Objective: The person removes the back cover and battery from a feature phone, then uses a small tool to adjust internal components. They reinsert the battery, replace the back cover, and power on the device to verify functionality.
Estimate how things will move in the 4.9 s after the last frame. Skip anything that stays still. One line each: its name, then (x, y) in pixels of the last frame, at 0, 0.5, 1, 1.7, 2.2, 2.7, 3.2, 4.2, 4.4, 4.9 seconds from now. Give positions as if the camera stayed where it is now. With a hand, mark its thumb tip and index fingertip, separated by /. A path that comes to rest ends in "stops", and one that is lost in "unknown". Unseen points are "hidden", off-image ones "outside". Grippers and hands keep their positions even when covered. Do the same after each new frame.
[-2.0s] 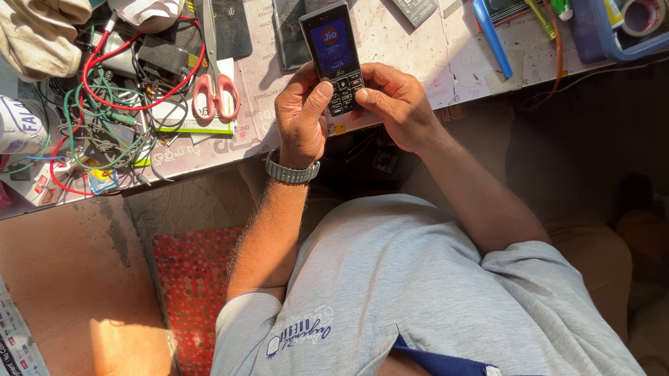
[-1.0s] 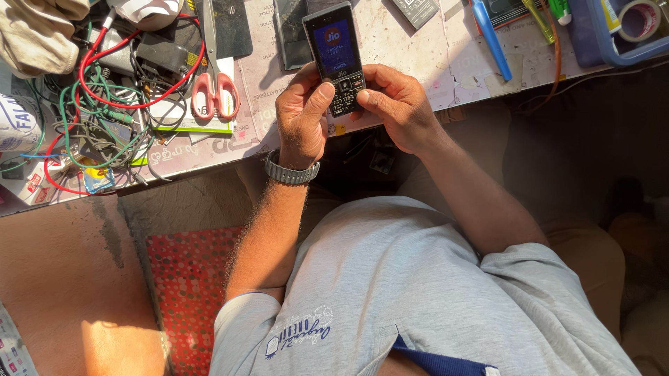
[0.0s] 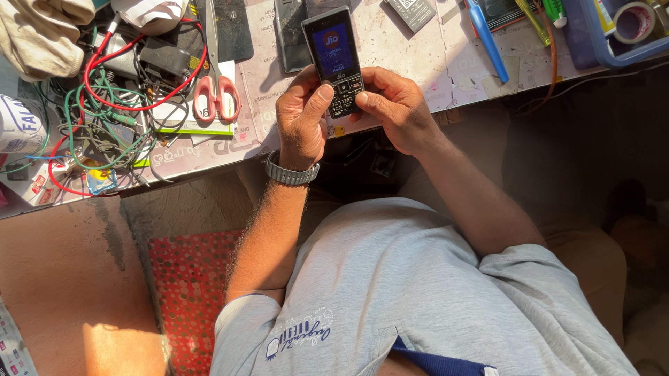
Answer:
black Jio feature phone: (337, 63) (336, 63) (332, 64) (342, 65) (334, 50) (328, 40) (326, 45) (333, 62) stops
left hand: (327, 90)/(328, 64) (326, 90)/(328, 65) (322, 88)/(325, 64) (333, 82)/(337, 62) (322, 71)/(331, 55) (317, 64)/(328, 49) (316, 61)/(325, 43) (315, 79)/(319, 55) (318, 80)/(321, 58) (321, 82)/(321, 59)
right hand: (360, 94)/(346, 81) (360, 95)/(346, 81) (357, 96)/(342, 82) (366, 86)/(350, 73) (359, 65)/(344, 60) (353, 64)/(339, 56) (344, 69)/(333, 61) (351, 84)/(338, 72) (353, 85)/(341, 74) (356, 86)/(343, 75)

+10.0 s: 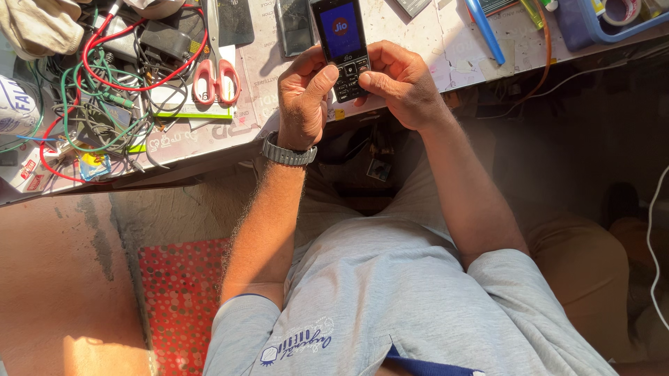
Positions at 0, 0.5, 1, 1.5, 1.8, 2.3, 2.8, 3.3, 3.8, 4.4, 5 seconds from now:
black Jio feature phone: (343, 46) (343, 47) (309, 54) hidden hidden hidden hidden hidden hidden hidden (428, 151)
left hand: (331, 72)/(333, 48) (332, 71)/(333, 47) (296, 50)/(321, 23) (284, 39)/(320, 16) (278, 36)/(319, 14) (281, 36)/(322, 14) (263, 30)/(315, 1) (258, 30)/(317, 2) (262, 34)/(324, 7) (351, 60)/(422, 36) (371, 78)/(448, 68)
right hand: (362, 76)/(354, 62) (362, 76)/(354, 63) (318, 83)/(323, 50) (240, 78)/outside (238, 78)/outside (238, 76)/outside (246, 76)/outside (237, 69)/outside (236, 75)/outside (336, 135)/(368, 16) (376, 152)/(398, 43)

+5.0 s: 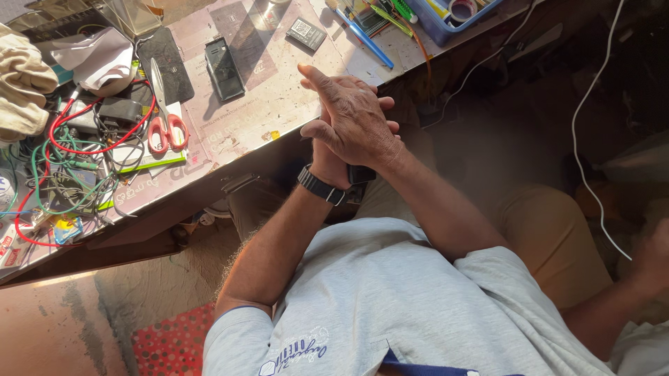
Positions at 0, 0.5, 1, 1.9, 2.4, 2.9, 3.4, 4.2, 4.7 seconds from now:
black Jio feature phone: (355, 141) (350, 138) (348, 136) (278, 127) (254, 108) (242, 111) (273, 92) (282, 84) (286, 84)
left hand: (300, 98)/(356, 81) (291, 101)/(350, 79) (284, 99)/(343, 74) (219, 95)/(272, 51) (208, 86)/(244, 54) (192, 90)/(225, 60) (263, 87)/(265, 70) (280, 84)/(276, 76) (284, 84)/(280, 77)
right hand: (307, 140)/(307, 65) (292, 136)/(295, 74) (288, 138)/(290, 77) (238, 155)/(232, 70) (242, 172)/(236, 90) (259, 164)/(261, 115) (304, 103)/(284, 97) (296, 100)/(287, 98) (302, 101)/(293, 100)

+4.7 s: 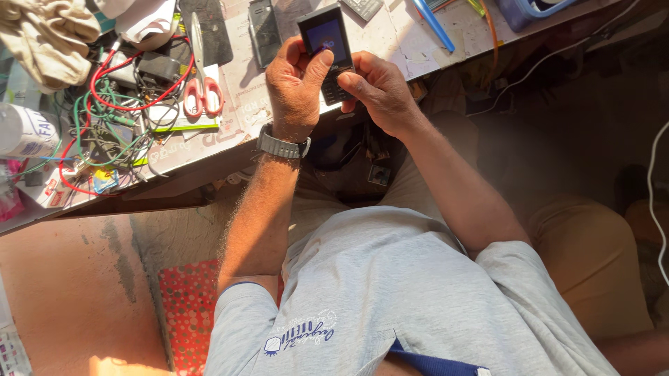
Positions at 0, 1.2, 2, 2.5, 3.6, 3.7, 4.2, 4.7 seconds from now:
left hand: (328, 54)/(324, 45) (325, 78)/(322, 51) (327, 79)/(324, 50) (326, 79)/(323, 50) stops

